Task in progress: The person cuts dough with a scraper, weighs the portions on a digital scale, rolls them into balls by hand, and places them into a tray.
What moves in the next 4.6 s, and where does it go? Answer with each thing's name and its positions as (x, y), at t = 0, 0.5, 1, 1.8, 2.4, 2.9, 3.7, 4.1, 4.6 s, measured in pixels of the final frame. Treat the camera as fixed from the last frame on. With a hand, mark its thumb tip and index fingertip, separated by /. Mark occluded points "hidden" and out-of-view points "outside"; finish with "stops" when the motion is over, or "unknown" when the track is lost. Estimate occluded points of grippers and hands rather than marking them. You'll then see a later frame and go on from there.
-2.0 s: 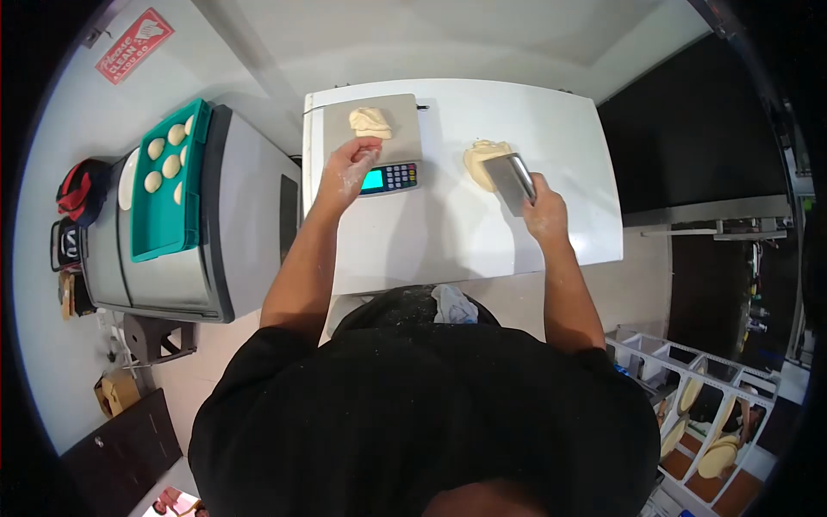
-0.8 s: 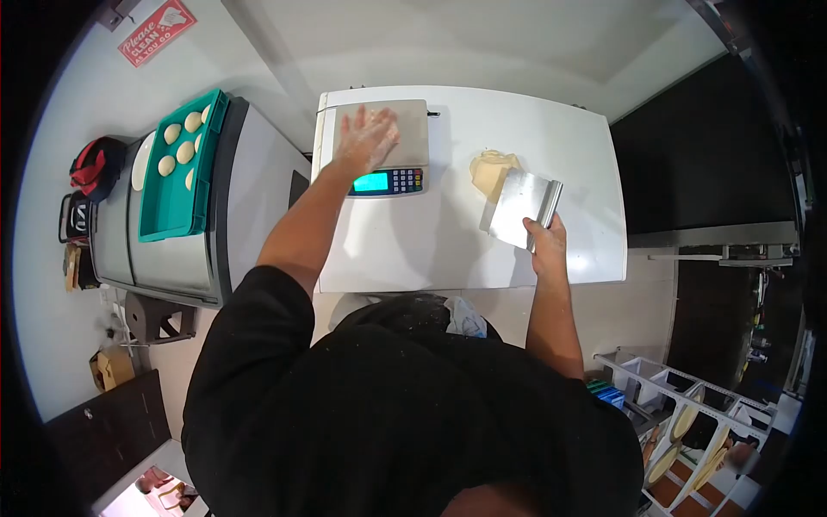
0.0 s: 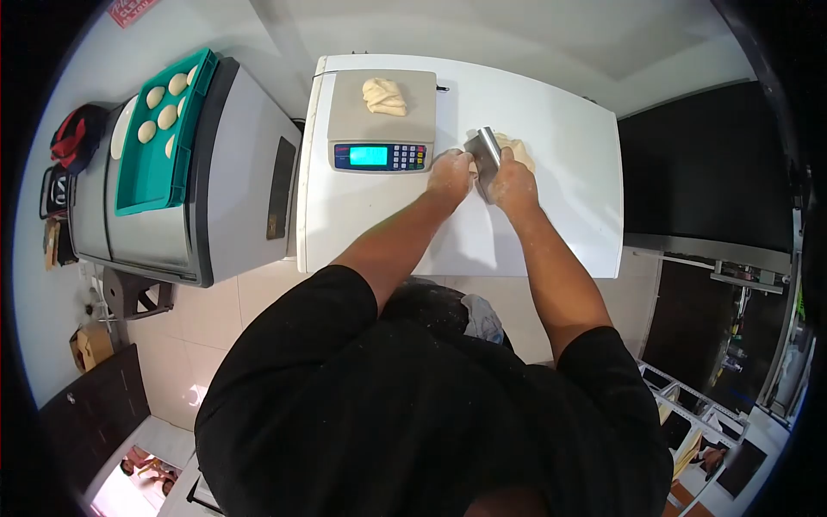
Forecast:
metal dough scraper: (483, 158) (494, 202) (473, 219) (457, 216) (444, 213) stops
pale dough portion: (384, 96) (384, 96) (384, 96) (374, 94) (347, 131) (403, 109) (349, 91) (334, 96) (338, 87)
left hand: (472, 174)/(472, 162) (418, 104)/(414, 90) (359, 140)/(357, 118) (343, 160)/(352, 136) (295, 69)/(314, 76) (351, 51)/(391, 73) (296, 18)/(342, 47) (275, 41)/(309, 64) (311, 60)/(308, 64)
right hand: (489, 177)/(504, 157) (500, 214)/(510, 202) (480, 223)/(496, 214) (370, 104)/(377, 79) (347, 84)/(342, 96) (436, 68)/(412, 70) (379, 13)/(345, 16) (389, 39)/(370, 37) (362, 39)/(348, 50)

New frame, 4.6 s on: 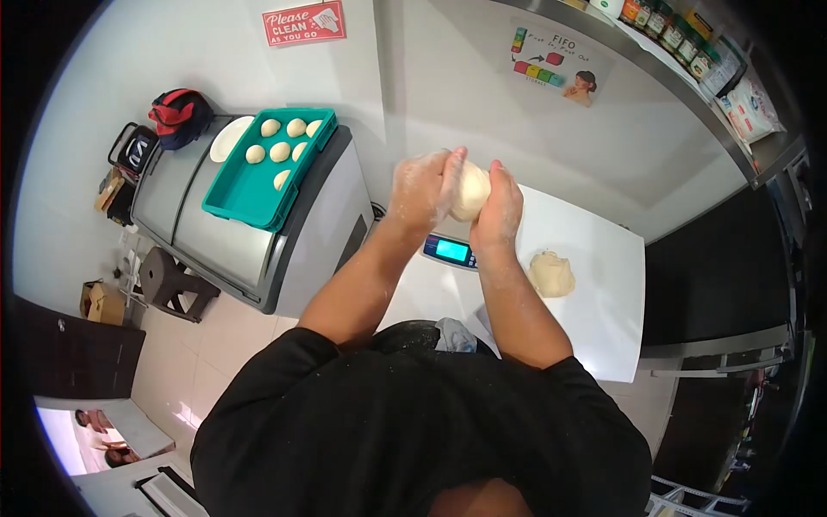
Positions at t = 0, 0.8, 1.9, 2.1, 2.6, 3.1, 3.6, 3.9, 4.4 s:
pale dough portion: (469, 191) (463, 194) (456, 133) (497, 161) (463, 155) (359, 168) (304, 144) (319, 180) (322, 194)
left hand: (467, 169)/(458, 170) (456, 165)/(467, 177) (488, 122)/(480, 119) (506, 139)/(512, 114) (429, 160)/(438, 112) (313, 152)/(323, 134) (215, 156)/(271, 110) (259, 181)/(266, 140) (255, 189)/(268, 167)
right hand: (495, 165)/(483, 169) (507, 159)/(485, 147) (497, 128)/(486, 108) (556, 147)/(512, 104) (538, 122)/(498, 83) (364, 111)/(336, 101) (309, 111)/(289, 105) (334, 119)/(300, 122) (301, 154)/(264, 145)

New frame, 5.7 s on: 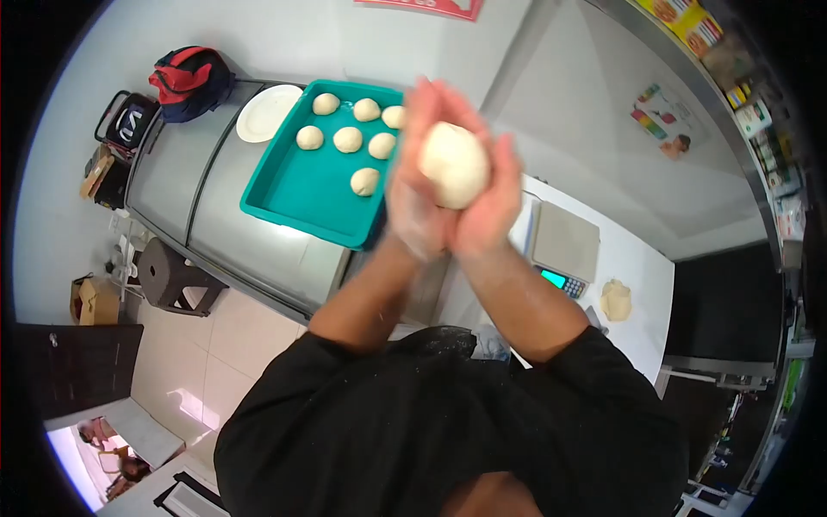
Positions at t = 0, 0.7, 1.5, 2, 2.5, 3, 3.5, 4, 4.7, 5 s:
metal dough scraper: (592, 319) (592, 319) (592, 319) (592, 319) (592, 319) (592, 319) (584, 342) (623, 297) (629, 311) (615, 309)
pale dough portion: (454, 164) (323, 172) (360, 175) (333, 169) (329, 172) (346, 168) stops
pale dough portion: hidden hidden hidden hidden hidden hidden hidden (608, 303) (570, 242) (570, 236)
left hand: (380, 146)/(426, 86) (254, 164)/(284, 138) (272, 178)/(296, 156) (306, 159)/(299, 151) (331, 189)/(339, 157) (533, 254)/(549, 225) (604, 310)/(608, 297) (612, 307)/(613, 287) (578, 250)/(569, 225) (604, 322)/(605, 308)
right hand: (505, 145)/(446, 106) (352, 109)/(342, 111) (338, 110)/(312, 120) (397, 130)/(386, 136) (440, 176)/(431, 181) (559, 237)/(539, 226) (595, 348)/(600, 345) (627, 308)/(634, 300) (639, 323)/(643, 312) (626, 320)/(627, 309)

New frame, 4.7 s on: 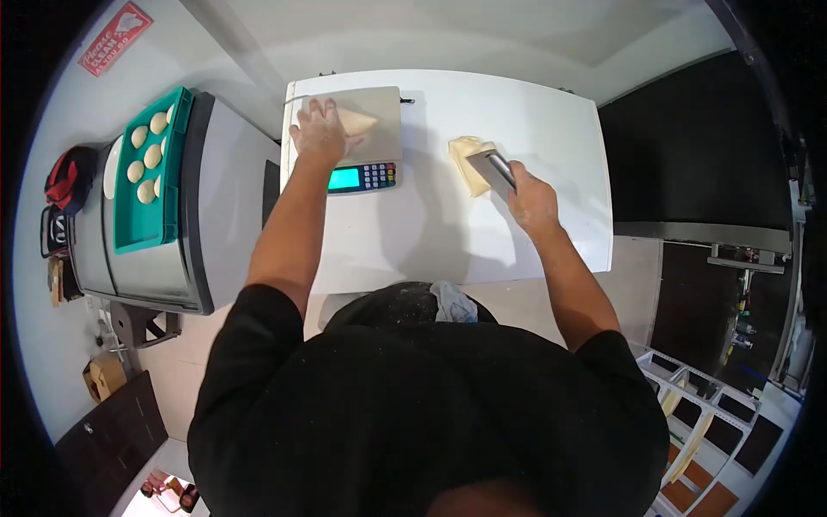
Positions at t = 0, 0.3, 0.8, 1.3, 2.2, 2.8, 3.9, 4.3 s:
metal dough scraper: (494, 174) (469, 178) (518, 184) (466, 164) (512, 199) (414, 226) stops
left hand: (357, 128)/(333, 107) (441, 204)/(438, 184) (355, 119)/(334, 95) (451, 187)/(454, 174) (279, 129)/(290, 107) (292, 198)/(305, 188) (318, 146)/(321, 136) (274, 122)/(278, 119)
right hand: (514, 188)/(516, 170) (488, 190)/(482, 173) (523, 186)/(528, 178) (481, 176)/(483, 161) (519, 205)/(521, 195) (438, 206)/(445, 194) (338, 139)/(338, 134) (498, 111)/(500, 94)

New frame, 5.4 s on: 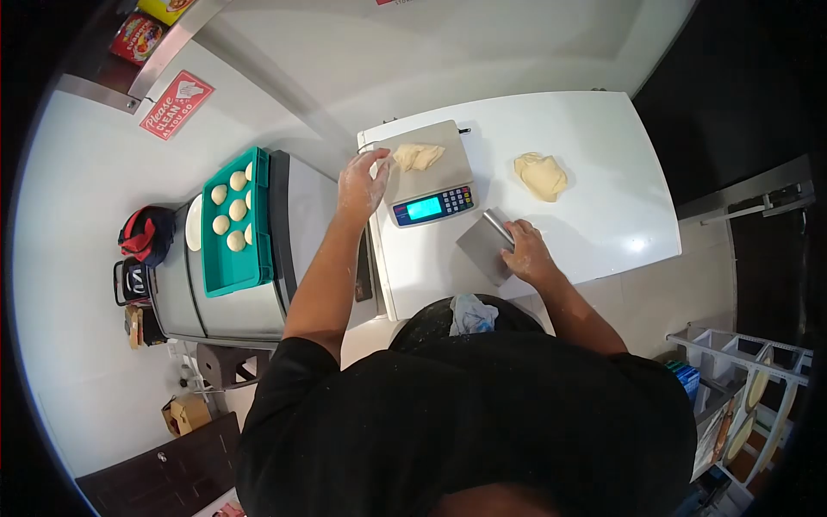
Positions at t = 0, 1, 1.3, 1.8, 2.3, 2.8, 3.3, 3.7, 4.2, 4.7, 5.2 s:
metal dough scraper: (488, 246) (426, 173) (380, 165) (511, 239) (526, 251) (459, 257) stops
pale dough portion: (417, 156) (406, 155) (399, 165) (416, 156) (416, 156) (407, 157) (412, 143) (415, 152) (440, 171) (435, 167) (432, 163)
left hand: (386, 164)/(386, 152) (401, 169)/(395, 166) (398, 180)/(397, 180) (467, 165)/(466, 148) (513, 195)/(520, 184) (401, 258)/(408, 249) (407, 190)/(397, 174) (404, 135)/(408, 134) (445, 167)/(432, 150) (435, 134)/(418, 147) (454, 151)/(433, 155)
right hand: (506, 249)/(509, 224) (445, 179)/(453, 165) (404, 173)/(403, 159) (528, 243)/(533, 233) (539, 257)/(542, 247) (426, 175)/(412, 160) (409, 150)/(396, 136) (435, 169)/(424, 151) (456, 151)/(449, 143) (454, 156)/(445, 140) (449, 140)/(423, 146)

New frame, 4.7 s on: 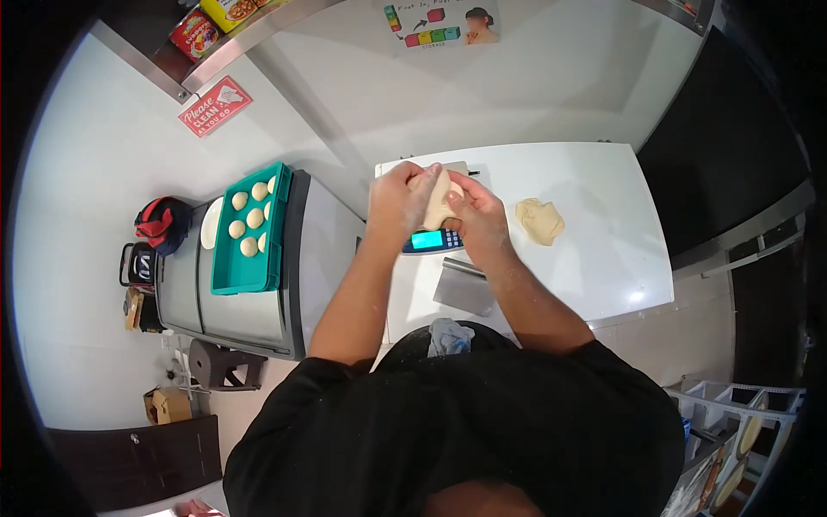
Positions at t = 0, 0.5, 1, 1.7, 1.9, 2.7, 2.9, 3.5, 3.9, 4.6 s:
pale dough portion: (438, 200) (436, 197) (425, 196) (428, 179) (424, 194) (415, 195) (418, 194) (392, 200) (406, 194) (401, 141)
left hand: (439, 169)/(424, 180) (453, 186)/(435, 188) (395, 156)/(412, 179) (405, 170)/(395, 164) (409, 158)/(394, 152) (361, 166)/(383, 165) (408, 162)/(402, 174) (354, 174)/(380, 188) (380, 147)/(380, 160) (393, 168)/(359, 128)
right hand: (453, 190)/(448, 176) (452, 177)/(430, 180) (440, 154)/(409, 155) (447, 162)/(425, 170) (433, 156)/(423, 166) (429, 163)/(417, 165) (425, 155)/(428, 161) (416, 152)/(411, 144) (406, 160)/(403, 154) (438, 114)/(373, 103)

